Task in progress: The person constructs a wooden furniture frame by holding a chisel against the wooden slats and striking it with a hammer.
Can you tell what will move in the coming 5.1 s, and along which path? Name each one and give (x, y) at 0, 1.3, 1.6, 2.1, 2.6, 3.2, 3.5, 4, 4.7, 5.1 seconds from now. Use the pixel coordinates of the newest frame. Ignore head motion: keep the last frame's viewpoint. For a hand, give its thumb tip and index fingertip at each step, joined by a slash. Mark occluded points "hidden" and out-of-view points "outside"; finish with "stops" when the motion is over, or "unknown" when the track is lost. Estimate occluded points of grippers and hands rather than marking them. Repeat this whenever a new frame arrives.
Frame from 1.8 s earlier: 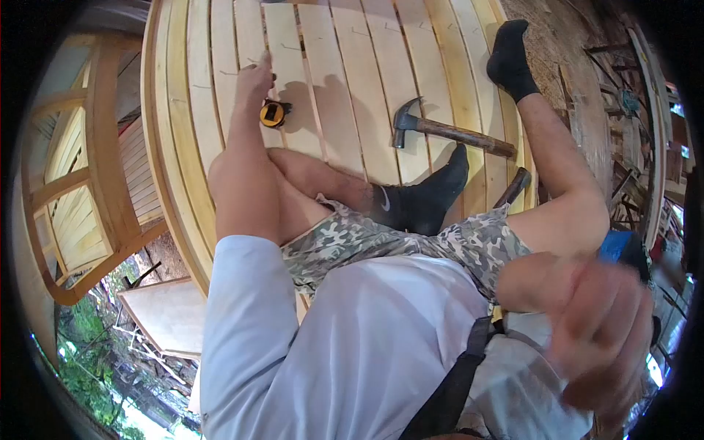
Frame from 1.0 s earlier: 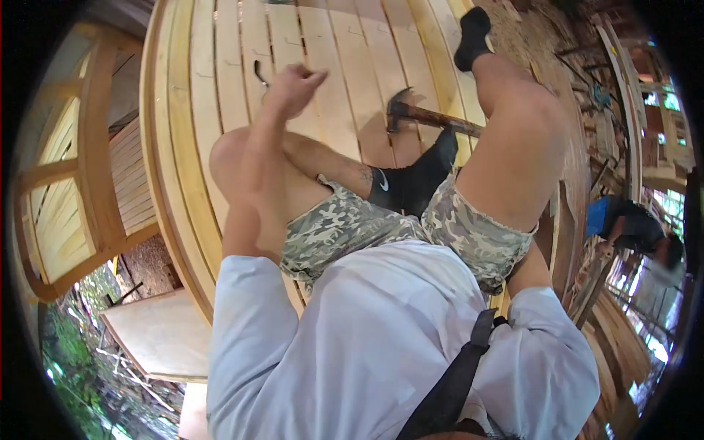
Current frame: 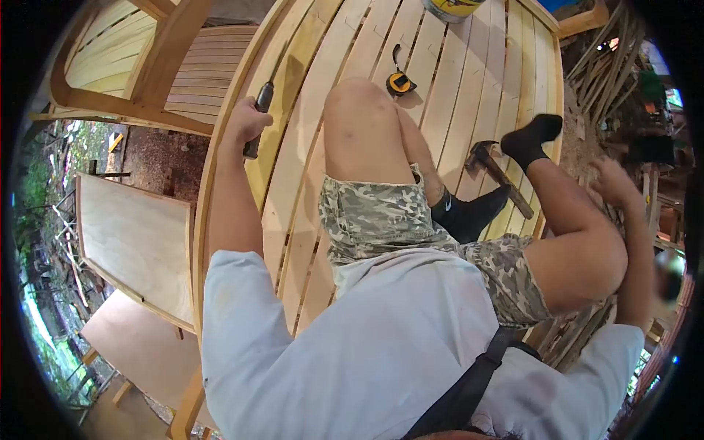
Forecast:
claw hammer with wooden handle: (498, 177) (472, 156) (459, 139) (461, 142) (459, 134) (461, 153) (459, 149) (455, 161) (451, 158) (452, 166)
chisel-like blade with dark handle: (262, 108) (266, 79) (266, 79) (266, 79) (266, 79) (276, 85) (278, 86) (259, 82) (255, 80) (252, 82)
left hand: (266, 120)/(259, 115) (234, 194)/(224, 195) (241, 224)/(236, 229) (246, 223)/(220, 224) (221, 190)/(219, 192) (286, 69)/(283, 76) (291, 82)/(284, 91) (267, 80)/(262, 89) (258, 85)/(257, 86) (253, 95)/(252, 99)
right hand: (581, 179)/(577, 160) (475, 163)/(472, 148) (451, 142)/(465, 134) (451, 143)/(468, 136) (451, 137)/(469, 126) (451, 145)/(462, 141) (449, 147)/(463, 148) (445, 146)/(457, 145) (443, 149)/(456, 145) (540, 155)/(547, 159)

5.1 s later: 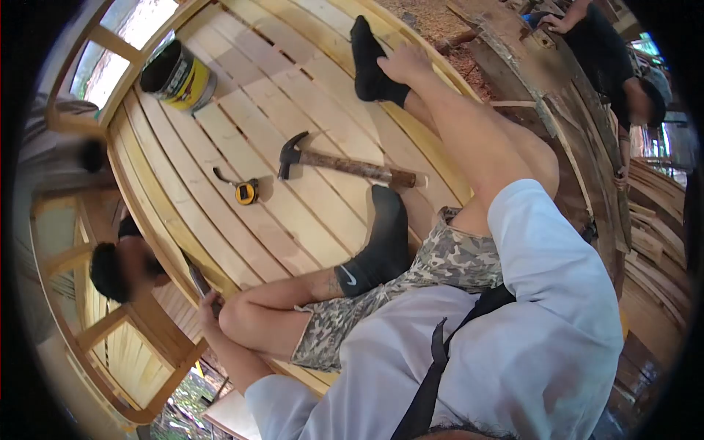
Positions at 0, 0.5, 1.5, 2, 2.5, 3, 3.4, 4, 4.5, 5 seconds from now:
chisel-like blade with dark handle: (200, 282) (190, 263) (195, 268) stops
left hand: (209, 290)/(212, 291) (200, 272)/(200, 280) (206, 273)/(208, 277) stops
right hand: (380, 56)/(392, 46) (410, 106)/(418, 99) (497, 122)/(508, 122) (499, 122)/(509, 123) (492, 131)/(498, 122) (505, 17)/(496, 2) (314, 100)/(313, 89) (316, 90)/(315, 83) (312, 80)/(312, 75) (302, 86)/(303, 83)

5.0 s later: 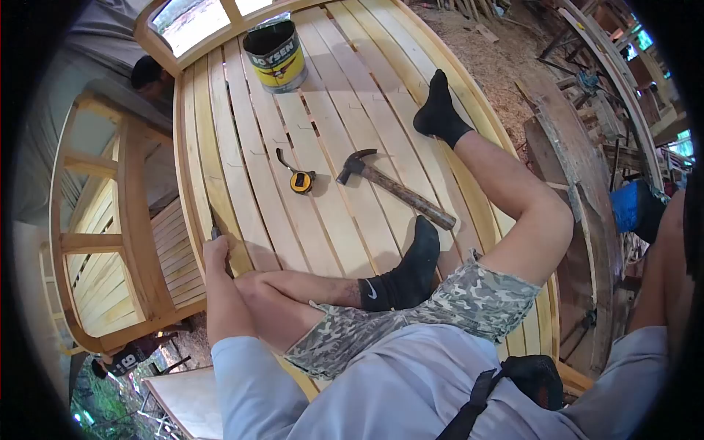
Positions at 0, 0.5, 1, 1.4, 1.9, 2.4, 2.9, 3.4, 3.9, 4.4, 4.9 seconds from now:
claw hammer with wooden handle: (394, 187) (394, 187) (394, 187) (394, 187) (394, 187) (394, 187) (394, 187) (394, 187) (409, 177) (402, 186) (393, 182)
chisel-like blade with dark handle: (216, 235) (218, 238) (217, 237) (218, 233) (196, 229) (214, 237) (219, 232) (218, 229) stops
left hand: (224, 238)/(224, 244) (227, 243)/(227, 248) (226, 244)/(224, 245) (227, 243)/(228, 247) (210, 238)/(206, 240) (224, 246)/(221, 246) (228, 230)/(229, 235) (226, 231)/(231, 234) (225, 228)/(227, 233) (227, 225)/(226, 234) (224, 221)/(227, 235)
right hand: (398, 105)/(396, 104) (401, 74)/(395, 74) (509, 159)/(514, 168) (520, 173)/(521, 174) (510, 157)/(521, 160) (497, 155)/(510, 144) (448, 115)/(441, 103) (407, 144)/(418, 139) (408, 192)/(408, 174) (392, 192)/(401, 175) (389, 185)/(397, 178)

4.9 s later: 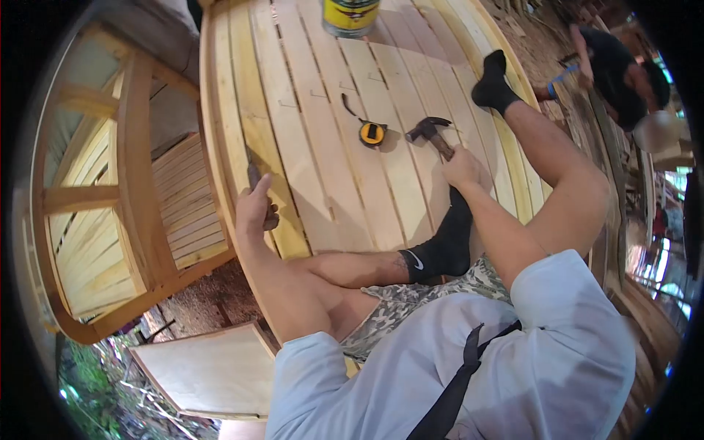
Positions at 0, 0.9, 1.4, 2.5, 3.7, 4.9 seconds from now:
claw hammer with wooden handle: (449, 156) (445, 153) (449, 155) (342, 193) (342, 192) (291, 131)
right hand: (448, 158)/(454, 153) (443, 158)/(448, 151) (447, 163)/(452, 156) (361, 220)/(363, 206) (365, 229)/(369, 218) (311, 154)/(323, 169)

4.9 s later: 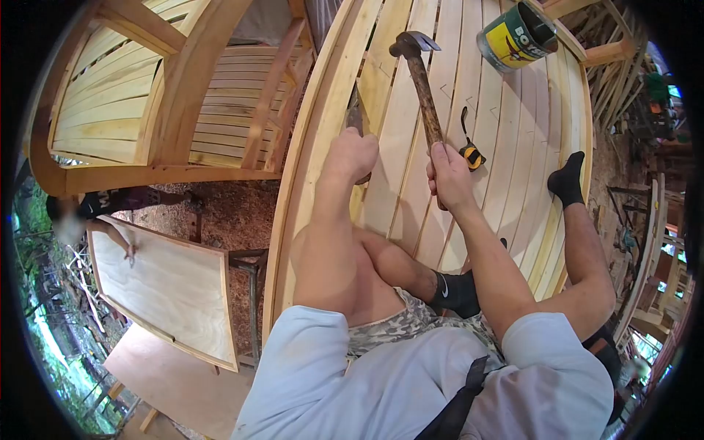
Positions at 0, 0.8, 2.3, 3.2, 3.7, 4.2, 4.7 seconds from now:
claw hammer with wooden handle: (427, 110) (460, 82) (416, 100) (446, 191) stops
chisel-like blade with dark handle: (355, 123) (357, 124) (360, 124) (404, 134) (385, 138) (388, 132) (392, 130)
left hand: (368, 137)/(354, 141) (369, 139)/(358, 144) (368, 138)/(362, 147) (404, 152)/(400, 154) (387, 158)/(382, 161) (394, 145)/(390, 153) (406, 147)/(393, 152)
right hand: (436, 144)/(432, 163) (458, 124)/(443, 133) (426, 128)/(425, 139) (453, 227)/(460, 230) stops

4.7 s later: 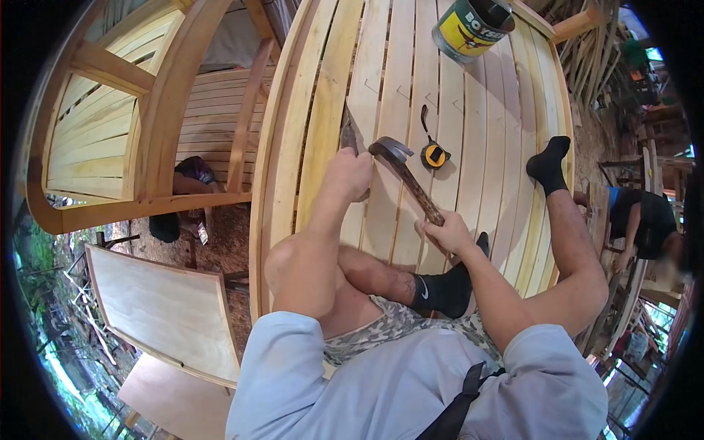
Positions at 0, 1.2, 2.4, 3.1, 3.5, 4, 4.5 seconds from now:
claw hammer with wooden handle: (416, 191) (424, 86) (435, 103) (437, 98) (416, 109) (394, 117) (433, 189)
right hand: (422, 224)/(433, 229) (437, 138)/(424, 150) (433, 154)/(425, 164) (422, 146)/(409, 161) (413, 150)/(406, 166) (401, 141)/(404, 162) (428, 212)/(435, 221)

